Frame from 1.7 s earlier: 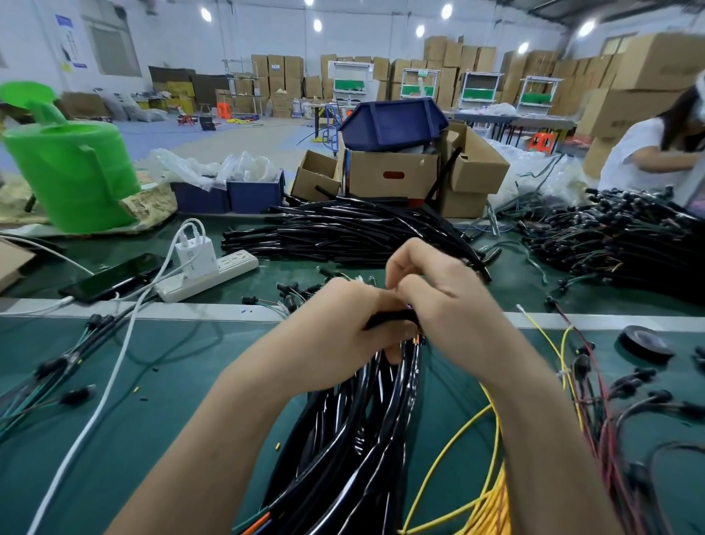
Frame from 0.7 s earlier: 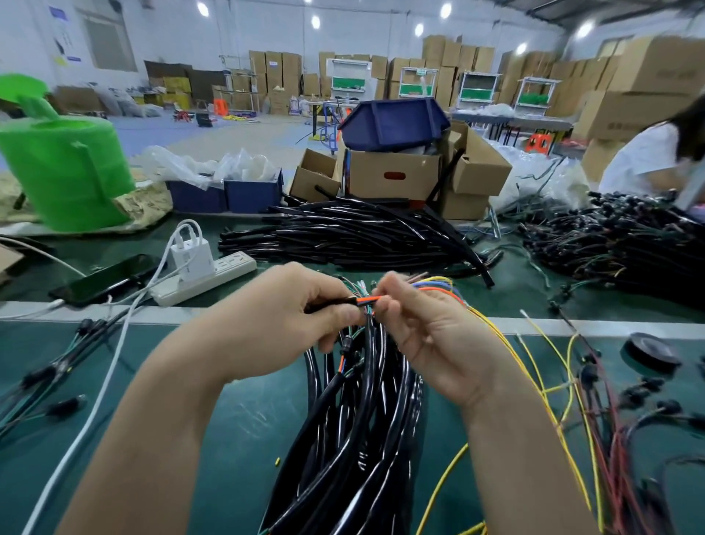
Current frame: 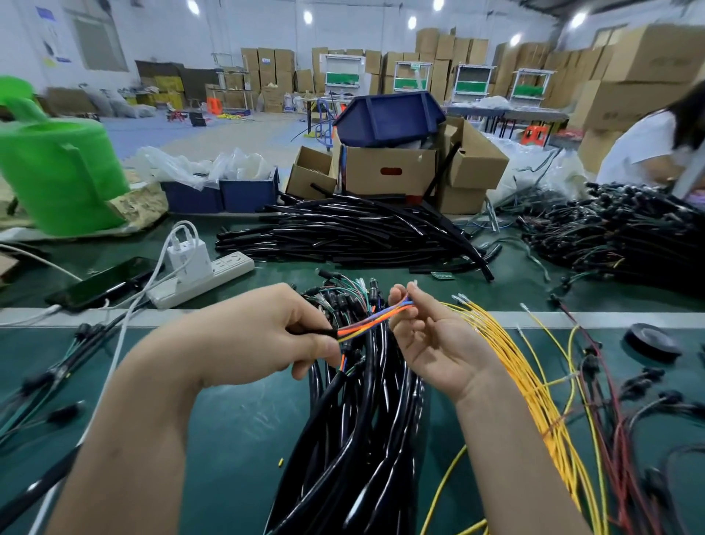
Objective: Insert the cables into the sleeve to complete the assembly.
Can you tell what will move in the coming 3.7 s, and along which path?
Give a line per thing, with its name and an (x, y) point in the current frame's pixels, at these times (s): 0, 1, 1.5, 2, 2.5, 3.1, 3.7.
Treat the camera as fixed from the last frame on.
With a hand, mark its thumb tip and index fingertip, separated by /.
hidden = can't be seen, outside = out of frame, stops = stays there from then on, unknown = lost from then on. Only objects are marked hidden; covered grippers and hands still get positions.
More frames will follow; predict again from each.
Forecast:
black-sleeved multicolor cable harness: (325, 333) (358, 300) (347, 308) (356, 313) (373, 319) (434, 304) (419, 302)
left hand: (344, 343)/(346, 367) (381, 303)/(373, 344) (366, 285)/(384, 326) (381, 286)/(381, 329) (391, 299)/(398, 342) (433, 303)/(438, 339) (416, 291)/(418, 324)
right hand: (407, 283)/(393, 289) (507, 230)/(500, 260) (451, 225)/(447, 275) (493, 217)/(450, 266) (502, 221)/(464, 278) (454, 227)/(418, 288) (495, 216)/(462, 203)

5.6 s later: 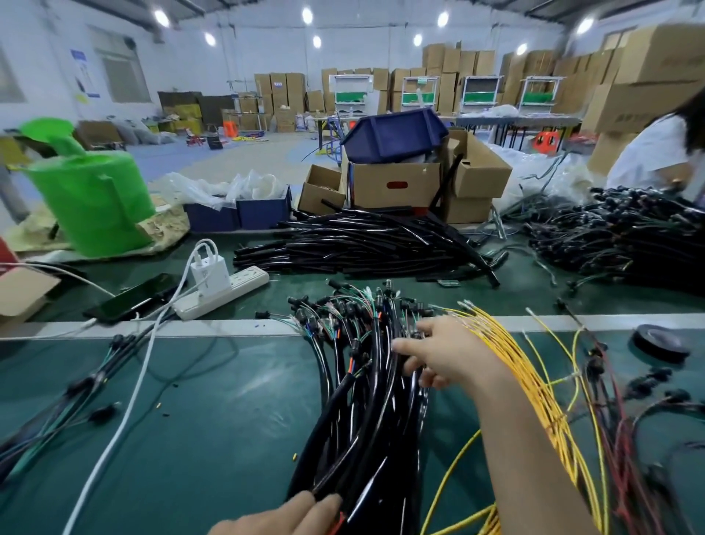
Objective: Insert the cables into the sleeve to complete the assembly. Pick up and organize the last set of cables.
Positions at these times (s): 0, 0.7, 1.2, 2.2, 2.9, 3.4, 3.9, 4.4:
blue, green and brown cable set: hidden outside outside (367, 313) (388, 322) (387, 321) (388, 313) (592, 250)
right hand: (393, 341)/(407, 327) (331, 389)/(356, 335) (332, 374)/(351, 331) (445, 239)/(438, 266) (477, 267)/(467, 280) (490, 259)/(467, 273) (395, 296)/(368, 296) (532, 225)/(529, 227)

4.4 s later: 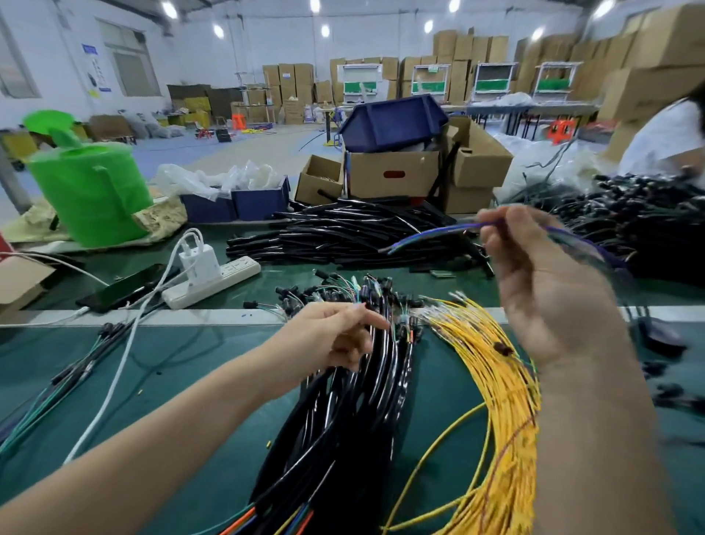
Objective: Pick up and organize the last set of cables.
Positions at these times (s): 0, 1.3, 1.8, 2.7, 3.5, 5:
blue, green and brown cable set: (551, 232) (682, 245) (593, 251) (546, 226) (548, 227) (542, 240)
single yellow wire: hidden (466, 414) (512, 240) (456, 227) (501, 226) (496, 231)
left hand: (371, 312)/(392, 331) (431, 419)/(423, 415) (470, 263)/(497, 249) (402, 261)/(414, 268) (404, 254)/(413, 252) (402, 273)/(408, 310)
right hand: (509, 210)/(504, 212) (614, 201)/(580, 220) (492, 245)/(474, 273) (480, 207)/(443, 228) (466, 220)/(448, 227) (430, 234)/(419, 252)

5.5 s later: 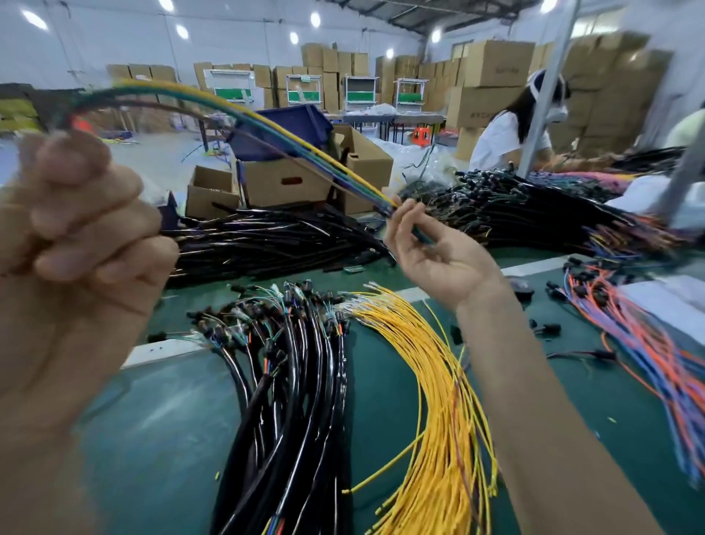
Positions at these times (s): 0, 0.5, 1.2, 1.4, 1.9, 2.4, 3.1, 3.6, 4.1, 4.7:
blue, green and brown cable set: (419, 298) (399, 380) (408, 390) (403, 393) (393, 380) (392, 380) (391, 379) (360, 356) (355, 368) (353, 358)
single yellow wire: (395, 295) (392, 382) (396, 389) (392, 395) (382, 378) (377, 377) (380, 383) (343, 355) (341, 366) (337, 359)
red and black cable with connector: hidden hidden (528, 407) (519, 406) (527, 333) (598, 121) (470, 224) (374, 363) (378, 350) (363, 427)

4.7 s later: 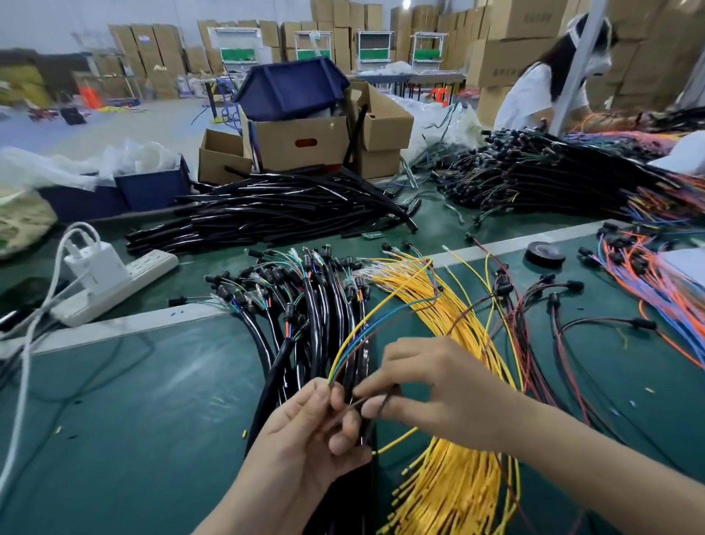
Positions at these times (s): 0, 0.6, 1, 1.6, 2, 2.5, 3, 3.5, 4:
blue, green and brown cable set: (380, 320) (364, 387) (363, 398) (360, 404) (364, 408) (415, 358) (422, 355) (422, 356) (415, 355)
single yellow wire: (363, 321) (359, 383) (359, 395) (356, 399) (362, 405) (406, 359) (414, 354) (413, 356) (409, 351)
red and black cable with connector: (391, 388) (419, 369) (478, 319) (483, 321) (474, 319) (445, 334) (450, 330) (449, 334) (445, 336)
orange and blue cable with connector: hidden hidden hidden hidden hidden hidden (688, 291) (676, 219) (697, 13)
left hand: (349, 378)/(344, 408) (347, 404)/(380, 407) (352, 411)/(382, 401) (351, 407)/(378, 425) (360, 416)/(391, 428) (360, 415)/(378, 444) (365, 420)/(383, 446) (360, 417)/(381, 442) (359, 410)/(376, 439)
right hand: (360, 403)/(349, 386) (372, 360)/(371, 364) (367, 368)/(371, 370) (360, 386)/(359, 382) (367, 396)/(352, 394) (583, 252)/(577, 249) (647, 290)/(638, 286) outside outside/(669, 3)

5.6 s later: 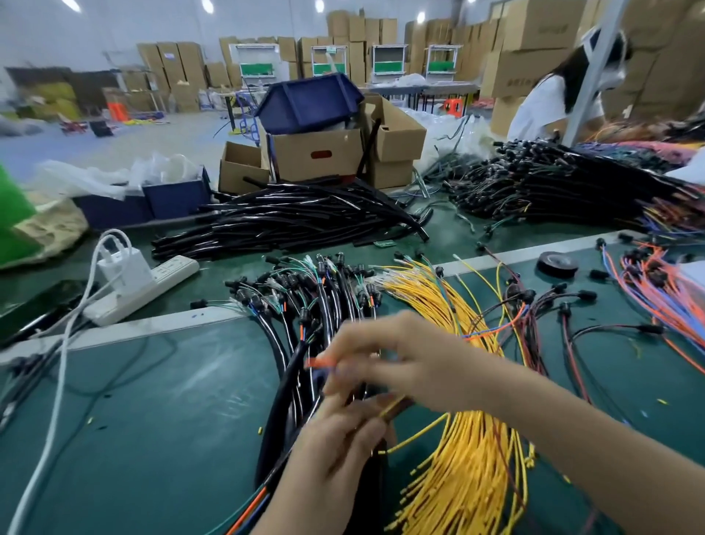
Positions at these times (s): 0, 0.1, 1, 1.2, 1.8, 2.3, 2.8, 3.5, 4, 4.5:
blue, green and brown cable set: hidden (399, 375) (441, 301) (441, 298) (443, 315) (445, 318) (457, 319) (462, 302) (464, 309) (473, 317)
single yellow wire: hidden (395, 371) (365, 407) (372, 409) (339, 379) (343, 382) (349, 381) (344, 389) (345, 387) (366, 362)
red and black cable with connector: hidden (418, 365) (468, 311) (468, 308) (467, 330) (466, 333) (471, 331) (475, 315) (472, 320) (487, 329)
orange and blue cable with connector: (479, 334) (427, 315) (469, 328) (469, 328) (483, 368) (482, 371) (493, 369) (505, 352) (503, 355) (518, 369)
empty black sleeve: hidden hidden hidden hidden hidden hidden hidden (330, 229) (330, 183) (306, 299)
right hand: (339, 364)/(329, 370) (358, 312)/(348, 318) (373, 404)/(358, 396) (379, 423)/(359, 399) (351, 388)/(340, 364) (351, 393)/(342, 377) (357, 396)/(356, 385) (351, 401)/(353, 381) (352, 396)/(354, 393) (373, 377)/(370, 367)

